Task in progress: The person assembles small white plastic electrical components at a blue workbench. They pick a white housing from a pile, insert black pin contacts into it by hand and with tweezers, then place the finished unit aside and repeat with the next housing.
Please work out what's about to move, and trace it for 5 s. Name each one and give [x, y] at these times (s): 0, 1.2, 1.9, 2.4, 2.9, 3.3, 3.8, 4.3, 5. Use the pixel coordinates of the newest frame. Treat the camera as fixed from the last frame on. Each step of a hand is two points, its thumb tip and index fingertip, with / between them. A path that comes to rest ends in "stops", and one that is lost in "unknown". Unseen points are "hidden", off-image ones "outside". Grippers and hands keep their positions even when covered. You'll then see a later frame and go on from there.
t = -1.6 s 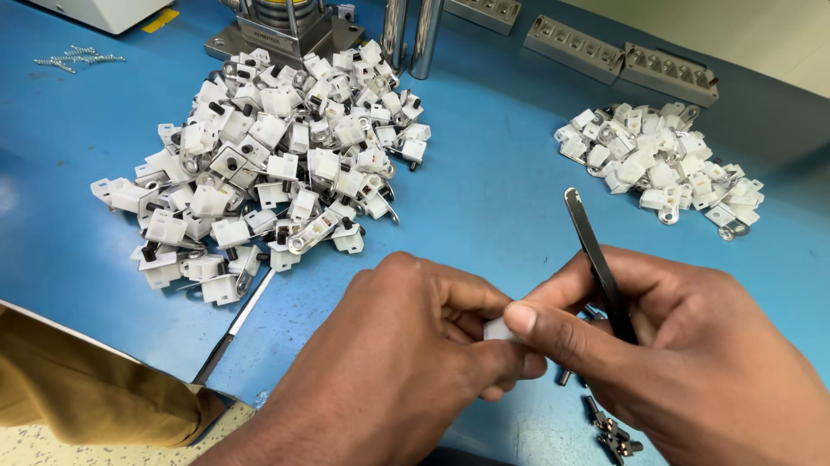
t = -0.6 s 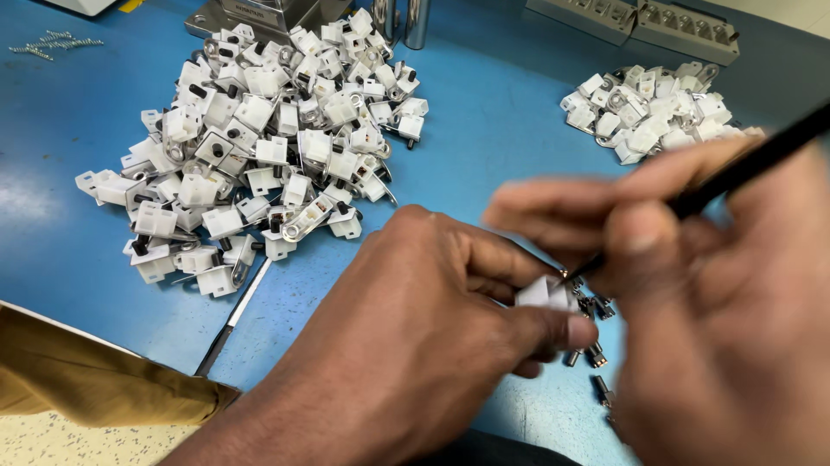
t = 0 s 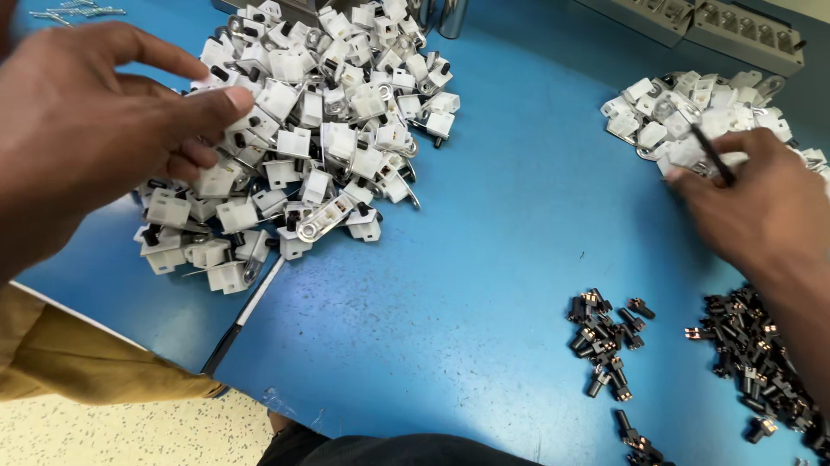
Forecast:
metal tweezers: [709, 150] [671, 305] [793, 285] [781, 241] [758, 242] [735, 160] [616, 295] [716, 307] [665, 285]
white plastic housing: [685, 158] [549, 349] [596, 306] [602, 295] [583, 293] hidden hidden hidden hidden
white plastic housing: hidden [688, 185] [688, 185] [683, 183] [681, 181] [679, 180] [522, 318] [560, 346] [555, 339]
black pin contact: hidden [630, 298] [615, 253] [604, 284] hidden hidden hidden hidden hidden
left hand: [243, 103]/[199, 91] [576, 374]/[552, 370] [637, 337]/[612, 351] [641, 330]/[619, 317] [619, 329]/[598, 335] [283, 97]/[239, 109] [573, 350]/[556, 364] [600, 403]/[575, 388] [576, 402]/[560, 364]
right hand: [675, 175]/[725, 157] [647, 319]/[635, 289] [644, 274]/[636, 247] [813, 162]/[755, 145] [670, 223]/[658, 198] [688, 188]/[705, 159] [582, 358]/[592, 336] [687, 324]/[686, 305] [598, 326]/[611, 305]

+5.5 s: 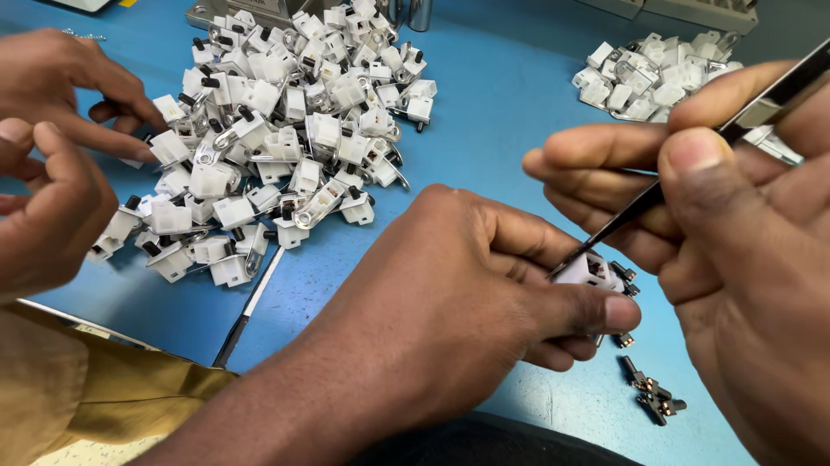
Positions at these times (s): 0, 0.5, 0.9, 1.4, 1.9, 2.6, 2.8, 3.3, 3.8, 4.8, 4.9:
metal tweezers: [687, 166] [712, 186] [672, 154] [672, 114] [672, 95] [632, 172] [657, 272] [689, 239] [626, 192] [711, 129] [706, 111]
white plastic housing: [587, 276] [580, 256] [551, 277] hidden hidden hidden hidden hidden hidden hidden hidden
white plastic housing: hidden hidden hidden hidden hidden [564, 218] [521, 305] [505, 312] [499, 298] [554, 258] [560, 259]
black pin contact: [595, 268] [585, 248] hidden hidden hidden hidden hidden hidden hidden hidden hidden
black pin contact: hidden hidden hidden hidden hidden hidden hidden [604, 246] [587, 249] [553, 257] [561, 257]
left hand: [616, 322]/[578, 341] [638, 282]/[613, 293] [590, 307]/[558, 323] [225, 101]/[170, 78] [509, 286]/[494, 271] [554, 276]/[528, 208] [568, 338]/[561, 311] [564, 351]/[526, 341] [532, 320]/[517, 325] [595, 285]/[577, 279] [602, 284]/[585, 281]
right hand: [712, 139]/[666, 130] [778, 97]/[680, 118] [687, 156]/[659, 147] [677, 95]/[695, 81] [641, 129]/[664, 95] [605, 207]/[584, 216] [619, 280]/[619, 292] [656, 256]/[654, 261] [587, 222]/[615, 241] [725, 114]/[694, 83] [698, 124]/[673, 94]

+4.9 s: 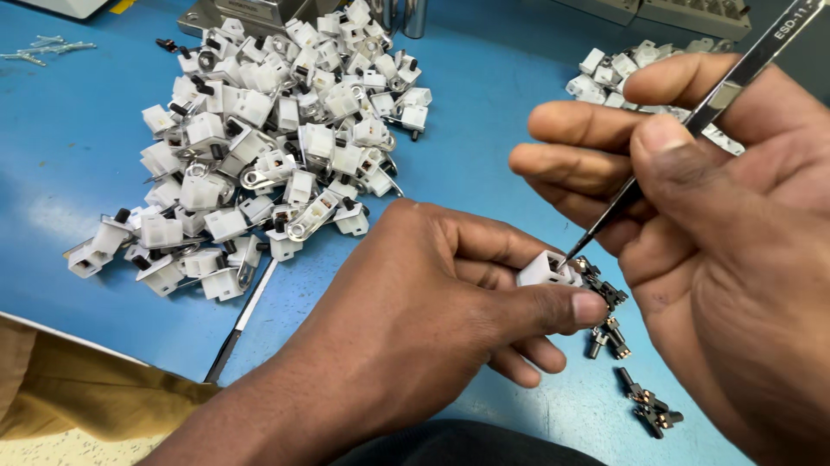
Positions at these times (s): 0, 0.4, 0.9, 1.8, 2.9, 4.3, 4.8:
metal tweezers: [694, 127] [682, 131] [723, 130] [712, 254] [716, 185] [659, 274] [728, 226]
white plastic housing: [550, 273] [535, 291] hidden hidden hidden hidden hidden
white plastic housing: hidden hidden [688, 146] [551, 312] [565, 287] [175, 133] [175, 133]
white plastic housing: hidden hidden hidden hidden hidden [485, 343] [552, 306]
left hand: [590, 301]/[576, 294] [562, 326]/[534, 328] [267, 80]/[207, 62] [582, 344]/[570, 314] [596, 316]/[579, 316] [526, 370]/[505, 383] [568, 350]/[528, 347]
right hand: [686, 139]/[661, 109] [662, 141]/[631, 135] [659, 153]/[688, 153] [642, 283]/[650, 273] [740, 145]/[695, 126] [610, 306]/[629, 280] [610, 245]/[609, 229]

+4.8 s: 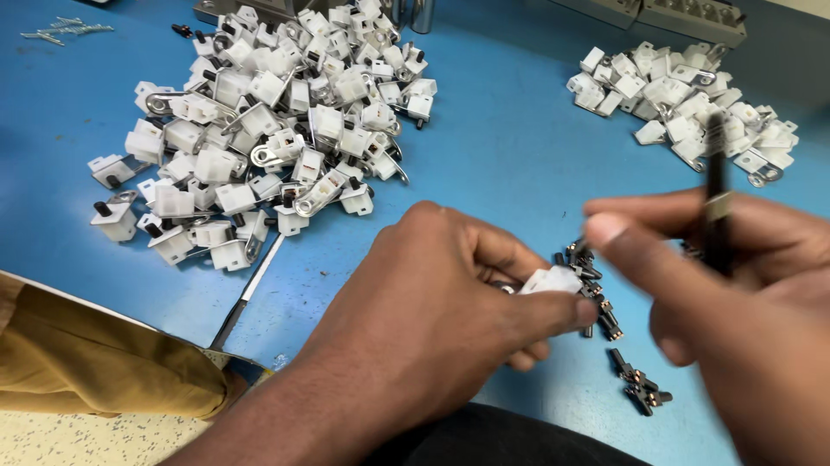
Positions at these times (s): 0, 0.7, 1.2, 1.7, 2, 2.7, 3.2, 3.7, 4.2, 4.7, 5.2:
metal tweezers: [717, 207] [697, 183] [690, 163] [696, 208] [666, 118] [543, 277] [693, 195] [635, 240] [740, 240] [722, 166] [719, 175]
white plastic housing: [549, 282] [550, 266] [537, 273] [444, 204] [153, 18] hidden hidden hidden hidden hidden hidden
white plastic housing: [651, 132] [651, 132] [651, 132] [651, 132] [653, 135] [466, 301] [450, 296] [496, 298] [571, 242] [578, 264] [591, 252]
black pin contact: [582, 242] [574, 260] hidden hidden hidden hidden hidden hidden hidden hidden hidden
black pin contact: hidden hidden hidden hidden hidden hidden [595, 267] [588, 251] [579, 227] [588, 262] [597, 258]
left hand: [563, 321]/[525, 323] [578, 299]/[559, 294] [563, 311]/[542, 310] [475, 214]/[486, 223] [195, 24]/[167, 55] [528, 302]/[527, 325] [482, 318]/[462, 338] [526, 336]/[499, 320] [609, 272]/[568, 262] [614, 303]/[573, 296] [631, 299]/[600, 292]
right hand: [606, 226]/[605, 213] [751, 127]/[733, 115] [658, 135]/[643, 130] [696, 164]/[684, 163] [646, 143]/[671, 107] [518, 279]/[524, 306] [635, 224]/[651, 225] [612, 277]/[621, 270] [622, 234]/[622, 215] [749, 116]/[731, 105] [755, 98]/[715, 92]

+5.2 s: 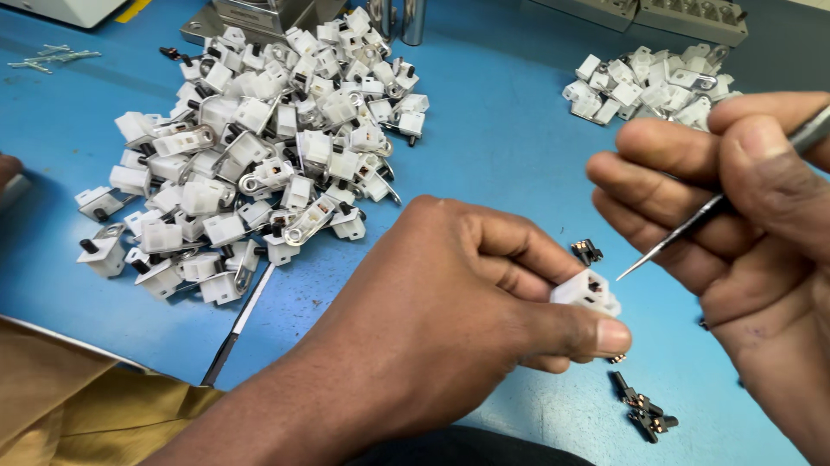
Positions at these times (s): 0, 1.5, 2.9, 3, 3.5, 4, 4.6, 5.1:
metal tweezers: [720, 201] [633, 239] [737, 193] [732, 188] [711, 203] [736, 152] [677, 255] [706, 220]
white plastic housing: hidden [474, 298] [559, 279] [565, 283] [581, 321] hidden hidden hidden
white plastic housing: hidden [705, 165] hidden hidden hidden [715, 153] [508, 319] [531, 306]
left hand: [629, 339]/[598, 324] [509, 307]/[502, 324] [595, 317]/[572, 301] [601, 329]/[577, 314] [604, 347]/[596, 350] [272, 107]/[217, 63] [518, 335]/[503, 354] [549, 344]/[543, 326]
right hand: [755, 123]/[714, 113] [577, 287]/[582, 269] [747, 138]/[716, 123] [766, 129]/[749, 116] [695, 223]/[674, 211] [694, 170]/[735, 172] [608, 292]/[610, 286] [647, 245]/[614, 261]

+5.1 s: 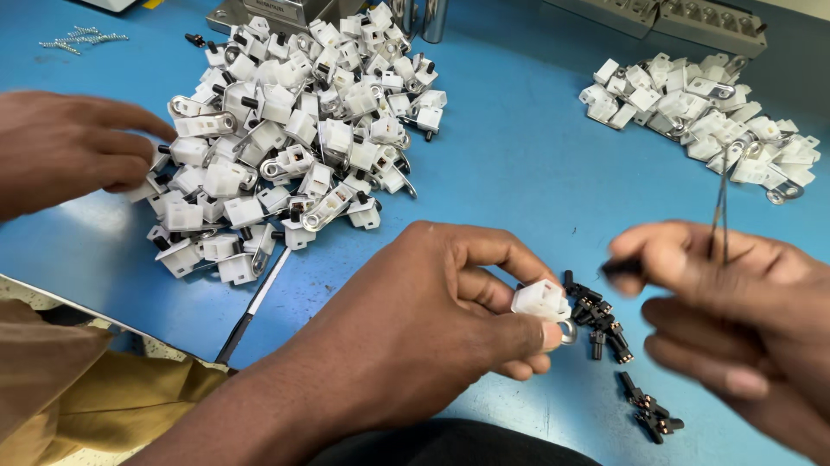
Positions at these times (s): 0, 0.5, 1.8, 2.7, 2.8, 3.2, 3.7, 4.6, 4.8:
metal tweezers: [720, 227] [645, 216] [740, 213] [660, 215] [653, 216] [689, 212] [670, 222] [674, 162] [774, 161]
white plastic housing: [542, 303] [551, 308] [598, 294] [591, 277] [574, 279] [577, 274] [568, 286] [577, 314] [439, 205]
black pin contact: [622, 268] [558, 292] hidden hidden hidden hidden hidden hidden hidden
left hand: [561, 338]/[554, 322] [576, 336]/[559, 316] [631, 316]/[614, 326] [627, 298]/[621, 293] [617, 301]/[614, 288] [600, 300]/[591, 274] [590, 320]/[582, 306] [609, 319]/[616, 308] [451, 220]/[452, 223]
right hand: [659, 248]/[624, 264] [629, 248]/[600, 244] [819, 137]/[739, 129] [712, 151]/[678, 150] [625, 227]/[616, 220] [629, 258]/[633, 246] [626, 272]/[631, 261] [612, 234]/[601, 228] [741, 168]/[740, 150]

